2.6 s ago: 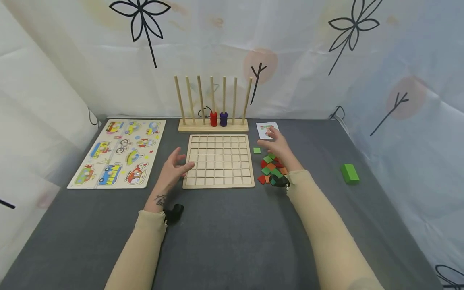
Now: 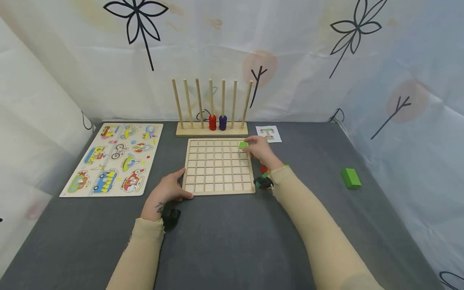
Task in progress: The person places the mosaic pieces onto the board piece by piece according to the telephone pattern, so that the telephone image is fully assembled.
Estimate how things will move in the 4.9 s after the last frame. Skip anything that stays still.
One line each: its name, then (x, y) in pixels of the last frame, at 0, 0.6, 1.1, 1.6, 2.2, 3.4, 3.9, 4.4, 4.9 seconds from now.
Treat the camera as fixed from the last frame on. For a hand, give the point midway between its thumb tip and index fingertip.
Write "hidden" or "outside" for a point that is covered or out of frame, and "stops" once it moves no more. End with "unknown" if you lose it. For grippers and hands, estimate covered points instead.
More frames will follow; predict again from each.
light green square tile: (244, 145) (235, 154) stops
red quarter-round tile: (279, 163) (279, 163) (279, 163) (279, 163) (277, 163) (237, 142) (233, 148) stops
right hand: (242, 145) (233, 154) (236, 150) (269, 148) (276, 164) (235, 139) (232, 146) (231, 146) (236, 139)

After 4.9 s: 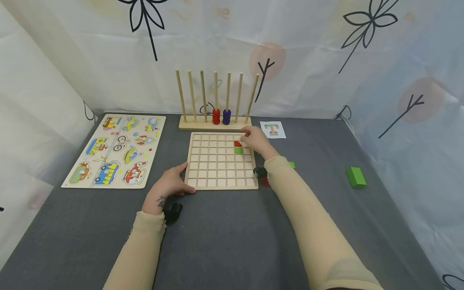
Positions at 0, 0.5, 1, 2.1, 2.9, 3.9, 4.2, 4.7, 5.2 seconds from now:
light green square tile: (292, 164) (292, 164) (292, 164) (244, 136) (229, 143) stops
green square tile: (285, 180) (285, 180) (285, 180) (285, 180) (285, 180) (285, 180) (285, 180) (285, 180) (278, 158)
right hand: (239, 134) (282, 145) (293, 165) (243, 136) (228, 142) (269, 148) (286, 172) (286, 184) (277, 162)

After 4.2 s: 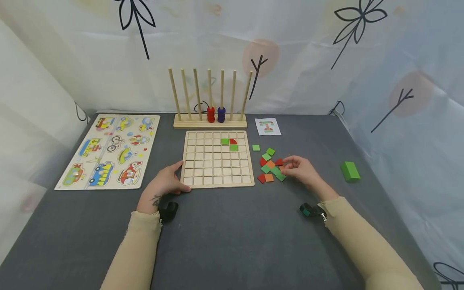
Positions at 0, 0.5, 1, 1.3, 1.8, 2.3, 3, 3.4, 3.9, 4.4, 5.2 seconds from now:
green square tile: (281, 176) (281, 176) (273, 155) (246, 139) (219, 137) (218, 140) stops
light green square tile: (270, 151) (270, 151) (270, 151) (270, 151) (270, 151) (270, 151) (270, 151) (270, 151) (270, 151) (270, 151) (231, 134)
right hand: (281, 168) (282, 180) (272, 158) (245, 141) (217, 137) (216, 140) (214, 136) (241, 132) (272, 150) (271, 153) (231, 135)

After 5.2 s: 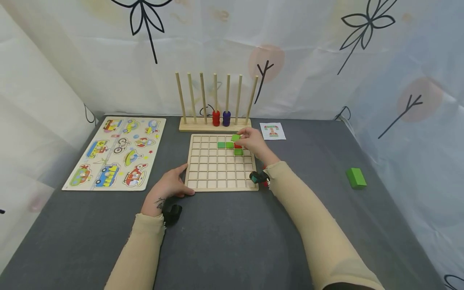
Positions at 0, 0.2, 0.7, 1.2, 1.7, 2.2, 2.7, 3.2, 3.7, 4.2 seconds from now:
light green square tile: (236, 138) (224, 139) (214, 144) stops
red quarter-round tile: (284, 167) (284, 167) (284, 167) (284, 167) (284, 167) (284, 167) (283, 167) (283, 165) (266, 146) (217, 138)
right hand: (235, 139) (222, 140) (213, 142) (213, 143) (231, 131) (273, 145) (283, 165) (284, 168) (267, 148) (218, 137)

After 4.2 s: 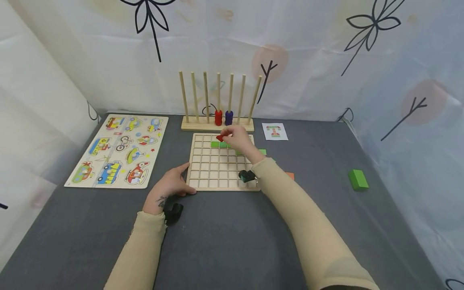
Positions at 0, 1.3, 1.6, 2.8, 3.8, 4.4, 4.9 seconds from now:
red quarter-round tile: (220, 138) (205, 144) stops
green square tile: (281, 176) (281, 176) (281, 176) (281, 176) (281, 176) (282, 174) (240, 149)
right hand: (221, 137) (204, 141) (204, 144) (275, 163) (281, 181) (282, 177) (239, 151)

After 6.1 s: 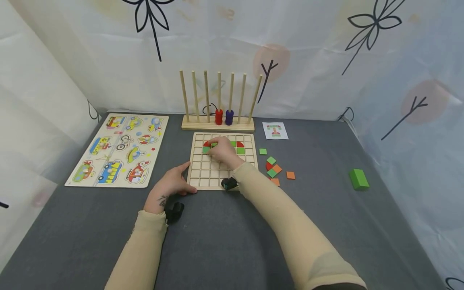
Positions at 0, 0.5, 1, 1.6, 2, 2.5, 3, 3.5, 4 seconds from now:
orange square tile: (291, 175) (291, 175) (291, 175) (290, 175) (288, 169) (256, 144) (227, 147) (223, 150) (224, 151)
right hand: (205, 147) (244, 140) (288, 165) (292, 175) (289, 170) (255, 145) (225, 146) (222, 149) (230, 142)

